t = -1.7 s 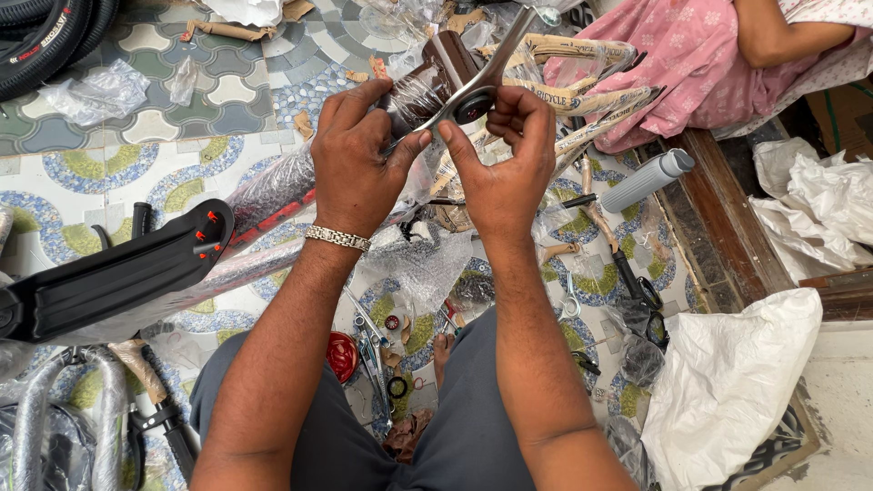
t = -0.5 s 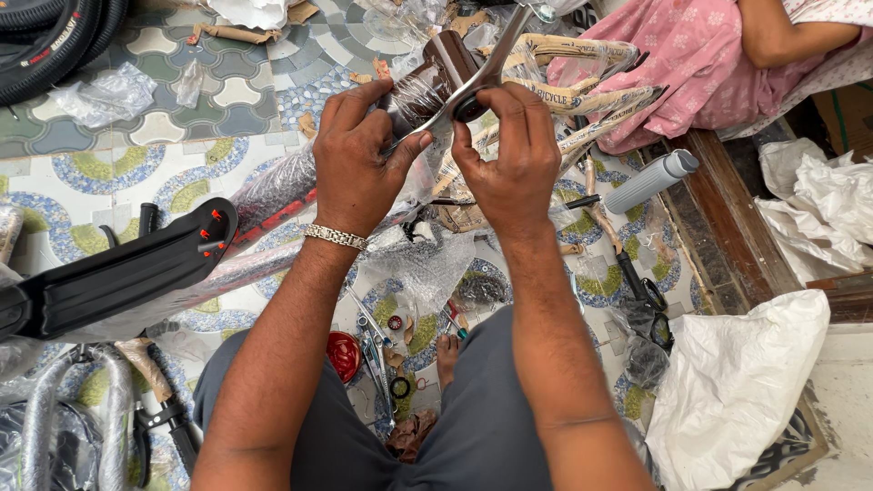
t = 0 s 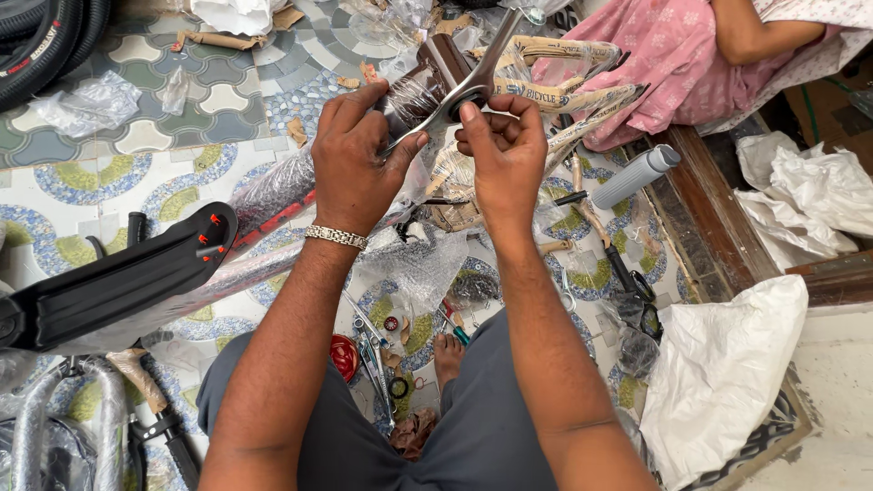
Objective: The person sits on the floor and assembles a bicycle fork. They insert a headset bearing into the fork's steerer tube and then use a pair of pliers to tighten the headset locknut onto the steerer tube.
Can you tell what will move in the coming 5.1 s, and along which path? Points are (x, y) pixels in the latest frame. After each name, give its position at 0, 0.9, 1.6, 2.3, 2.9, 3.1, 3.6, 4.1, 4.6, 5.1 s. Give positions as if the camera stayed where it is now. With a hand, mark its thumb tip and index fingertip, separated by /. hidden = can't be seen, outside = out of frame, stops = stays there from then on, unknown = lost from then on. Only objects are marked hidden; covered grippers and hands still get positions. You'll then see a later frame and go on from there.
left hand: (426, 142)/(383, 146) (404, 151)/(384, 105) (396, 154)/(392, 114) (401, 154)/(394, 118) (403, 150)/(395, 120) (399, 150)/(391, 121) (398, 150)/(386, 132) (394, 148)/(383, 128) (394, 150)/(382, 131) (398, 150)/(386, 134)
right hand: (471, 112)/(490, 106) (454, 117)/(485, 98) (456, 123)/(486, 99) (460, 123)/(490, 92) (467, 127)/(462, 108) (462, 145)/(497, 107) (485, 110)/(493, 113) (463, 103)/(488, 98) (451, 117)/(480, 98) (486, 155)/(510, 118)

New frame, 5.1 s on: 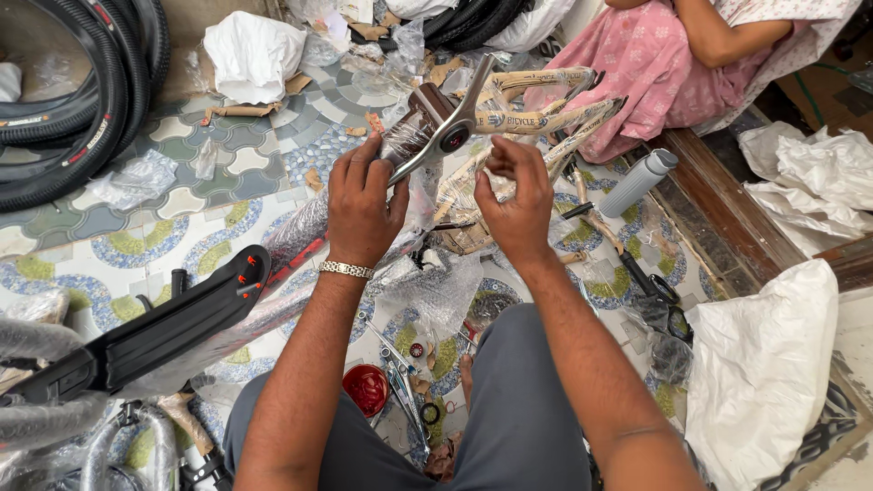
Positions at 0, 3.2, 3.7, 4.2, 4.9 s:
black wrench with blue handle: hidden outside outside (590, 360) (519, 296)
right hand: (476, 173)/(491, 139) outside outside (634, 361)/(623, 361) (566, 294)/(543, 291)

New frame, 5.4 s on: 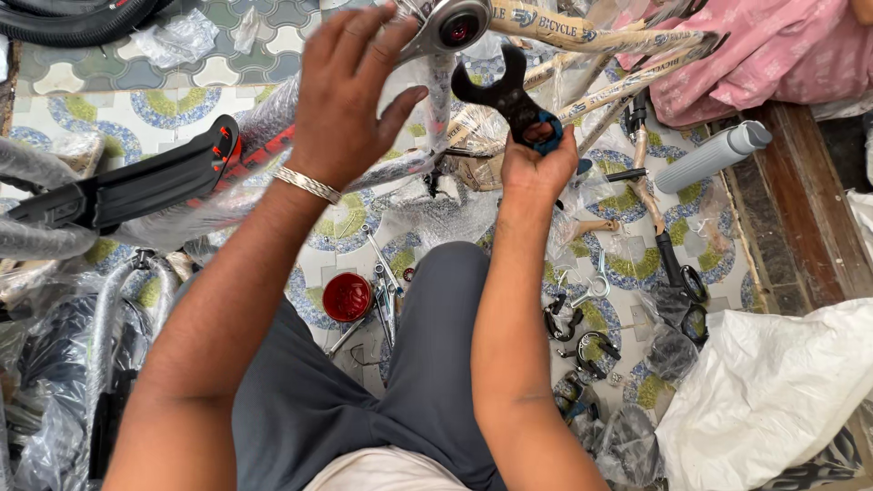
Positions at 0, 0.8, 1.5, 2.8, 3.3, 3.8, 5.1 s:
black wrench with blue handle: (518, 109) (500, 69) (561, 47) hidden (251, 71) (576, 163) (460, 182)
left hand: (418, 98)/(403, 28) (410, 54)/outside (407, 50)/outside (396, 64)/outside (389, 65)/outside (387, 93)/outside (450, 88)/(473, 72)
right hand: (571, 126)/(553, 128) (548, 72)/(534, 72) (641, 24)/(622, 31) unknown

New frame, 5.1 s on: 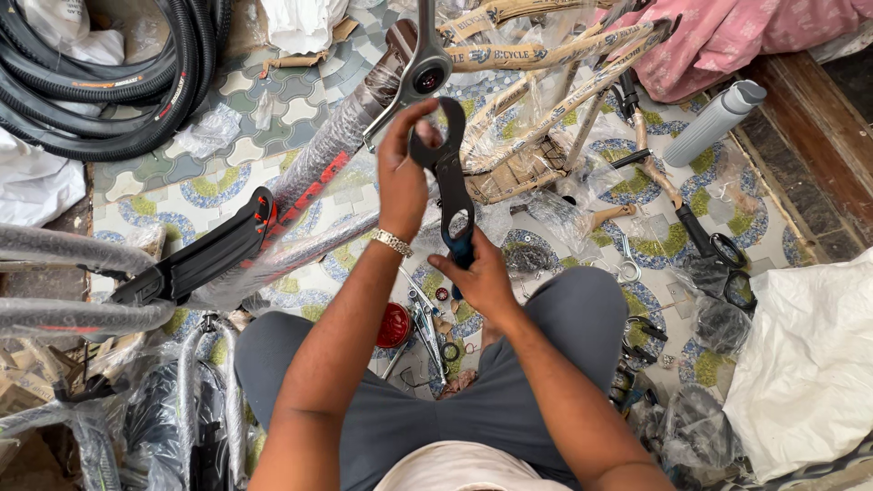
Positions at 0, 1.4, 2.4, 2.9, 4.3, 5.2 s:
black headset locknut: (430, 79) (438, 91) (443, 104) (440, 97) (458, 88) (457, 83)
black wrench with blue handle: (453, 198) (427, 144) (452, 141) (464, 130) (482, 127) (492, 119)
left hand: (419, 122)/(438, 104) (410, 129)/(424, 85) (403, 126)/(401, 63) (394, 121)/(391, 59) (407, 116)/(401, 60) (406, 127)/(402, 66)
right hand: (432, 261)/(447, 241) (405, 168)/(414, 163) (441, 172)/(472, 140) (470, 152)/(483, 121) (481, 128)/(493, 116) (498, 136)/(516, 127)

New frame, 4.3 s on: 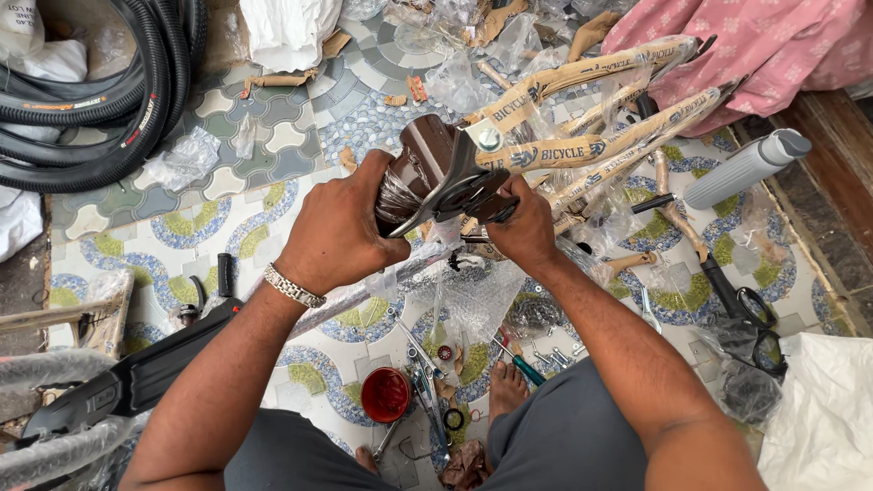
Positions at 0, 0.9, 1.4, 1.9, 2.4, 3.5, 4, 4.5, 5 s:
black headset locknut: (462, 195) (463, 205) (456, 258) (456, 258) (456, 258) (456, 199) (461, 200) (472, 215) (472, 215)
black wrench with blue handle: (488, 205) (501, 200) (569, 245) (508, 300) (448, 364) (541, 186) (556, 176) (568, 197) (626, 228)
left hand: (399, 243)/(390, 170) (398, 244)/(391, 171) (421, 251)/(364, 198) (426, 293)/(367, 240) (428, 341)/(378, 326) (470, 246)/(494, 159) (473, 237)/(486, 180) (477, 245)/(491, 177) (474, 250)/(499, 180)
right hand: (487, 204)/(501, 193) (508, 218)/(530, 210) (524, 277)/(555, 278) (479, 346)/(509, 344) (491, 407)/(489, 351) (651, 171)/(608, 183) (676, 170)/(637, 164) (694, 177)/(668, 168) (817, 247)/(795, 176)

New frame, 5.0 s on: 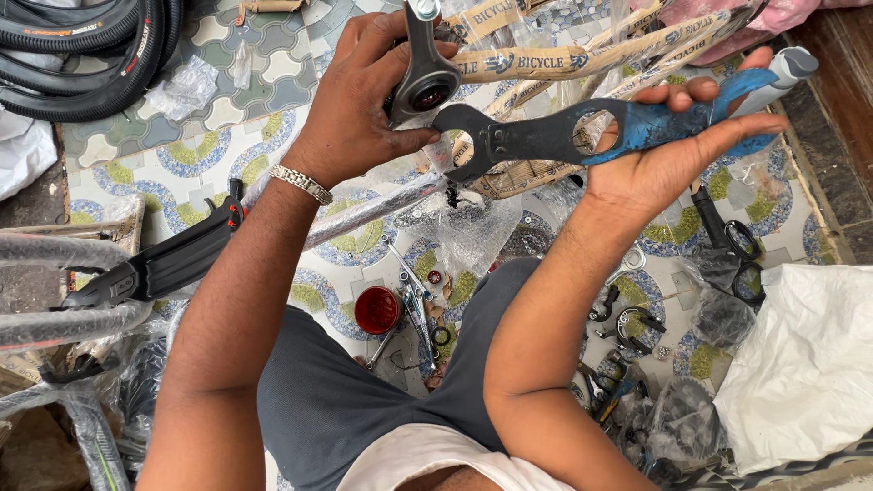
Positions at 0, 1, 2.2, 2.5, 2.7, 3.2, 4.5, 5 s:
black headset locknut: (430, 94) hidden (470, 120) (473, 125) (475, 120) (478, 125) (482, 145) (460, 76)
black wrench with blue handle: (597, 132) (144, 53) (383, 116) (399, 109) (400, 116) (418, 99) (399, 126) outside
left hand: (437, 143)/(448, 55) (396, 126)/(401, 125) (459, 137)/(482, 78) (467, 138)/(486, 84) (471, 138)/(482, 78) (470, 136)/(481, 87) (333, 62)/(399, 14) outside
right hand: (781, 132)/(769, 62) (171, 188)/outside (125, 76)/(44, 24) (151, 52)/(78, 14) (185, 96)/(127, 76) (167, 38)/outside (108, 7)/(152, 25) (382, 113)/outside

